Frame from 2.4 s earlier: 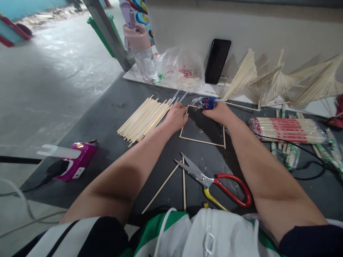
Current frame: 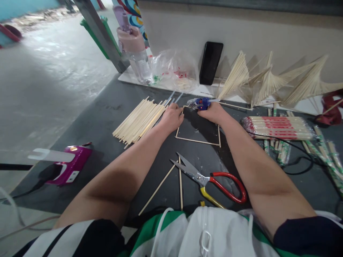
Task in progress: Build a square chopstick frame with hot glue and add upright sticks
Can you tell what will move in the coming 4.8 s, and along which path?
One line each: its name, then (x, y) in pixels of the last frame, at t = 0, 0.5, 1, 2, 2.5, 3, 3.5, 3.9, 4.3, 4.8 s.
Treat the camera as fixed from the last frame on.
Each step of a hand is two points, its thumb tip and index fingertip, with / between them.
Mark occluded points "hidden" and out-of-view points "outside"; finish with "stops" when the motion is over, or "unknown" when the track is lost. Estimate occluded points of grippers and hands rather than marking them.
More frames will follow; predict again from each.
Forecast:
blue hot glue gun: (201, 104) (201, 104) (201, 104) (201, 104) (201, 105) (201, 104) (201, 104) (200, 104) (201, 104) (215, 91)
right hand: (200, 114)/(199, 112) (200, 114)/(200, 112) (200, 114)/(200, 112) (200, 115)/(200, 113) (201, 114)/(200, 112) (200, 114)/(200, 113) (200, 115)/(200, 113) (201, 114)/(200, 112) (201, 115)/(200, 113) (206, 100)/(207, 98)

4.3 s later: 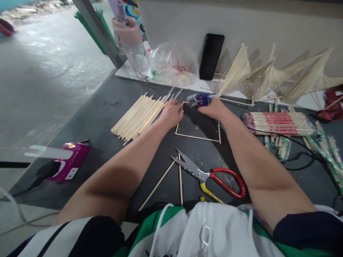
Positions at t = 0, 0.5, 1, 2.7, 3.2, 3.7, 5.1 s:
blue hot glue gun: (200, 100) (215, 86) (258, 116) hidden (255, 126) (246, 124) (246, 125)
translucent glue stick: (177, 94) (177, 94) (177, 94) (198, 118) (175, 103) (173, 97) (172, 100)
left hand: (182, 111)/(183, 107) (182, 111)/(183, 107) (181, 109)/(182, 101) (176, 123)/(176, 127) (171, 106)/(176, 102) (176, 109)/(182, 101) (168, 106)/(169, 108)
right hand: (201, 111)/(199, 109) (206, 96)/(207, 94) (239, 123)/(244, 122) unknown

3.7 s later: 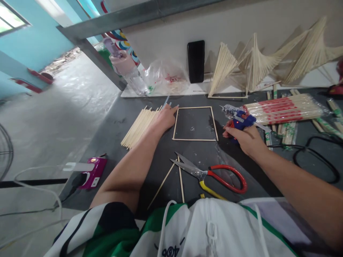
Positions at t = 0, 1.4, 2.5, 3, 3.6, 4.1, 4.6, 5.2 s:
blue hot glue gun: (239, 119) (239, 119) (237, 119) (233, 123) (226, 129) (224, 129) (223, 131) (225, 128)
translucent glue stick: (169, 105) (169, 108) (161, 132) stops
left hand: (174, 115)/(179, 106) (166, 114)/(167, 115) (205, 139)/(203, 139) (203, 138)/(203, 141) (205, 140)/(206, 142) stops
right hand: (224, 128)/(228, 126) (223, 129)/(228, 126) (221, 128)/(227, 125) (222, 133)/(224, 130) (218, 137)/(219, 131) (221, 137)/(221, 135) (219, 140)/(221, 136) (220, 139)/(219, 138)

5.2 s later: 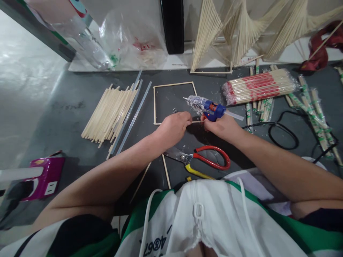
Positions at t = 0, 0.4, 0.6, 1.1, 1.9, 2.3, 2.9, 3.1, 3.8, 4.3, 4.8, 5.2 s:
blue hot glue gun: (208, 109) (210, 108) (211, 108) (214, 105) (244, 107) (243, 111) (235, 116) (236, 114) (235, 115) (234, 115) (234, 116) (237, 114)
right hand: (203, 121)/(202, 120) (200, 123)/(202, 119) (201, 122)/(202, 120) (208, 121)/(210, 118) (239, 117)/(236, 115) (234, 122)/(231, 119) (220, 127)/(229, 132) stops

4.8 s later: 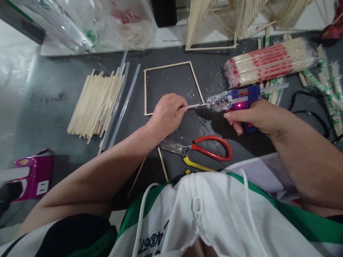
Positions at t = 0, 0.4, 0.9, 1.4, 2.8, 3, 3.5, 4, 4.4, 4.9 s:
blue hot glue gun: (238, 100) (241, 98) (241, 97) (235, 103) (233, 89) stops
left hand: (185, 106)/(185, 111) (185, 107)/(185, 112) (184, 107)/(185, 111) (182, 104)/(184, 109) (191, 107)/(192, 108) stops
right hand: (222, 117)/(232, 123) (223, 115)/(232, 120) (222, 114)/(233, 120) (222, 119)/(230, 124) (213, 104)/(212, 103) stops

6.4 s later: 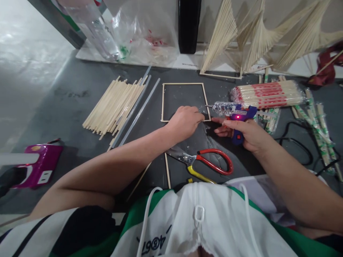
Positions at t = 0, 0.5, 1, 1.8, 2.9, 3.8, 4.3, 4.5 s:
blue hot glue gun: (236, 114) (237, 113) (237, 114) (237, 113) (236, 113) (241, 119) stops
right hand: (221, 122)/(217, 120) (221, 122)/(217, 120) (221, 124)/(217, 119) (221, 123)/(217, 120) (221, 123)/(216, 120) (226, 131)/(235, 136) stops

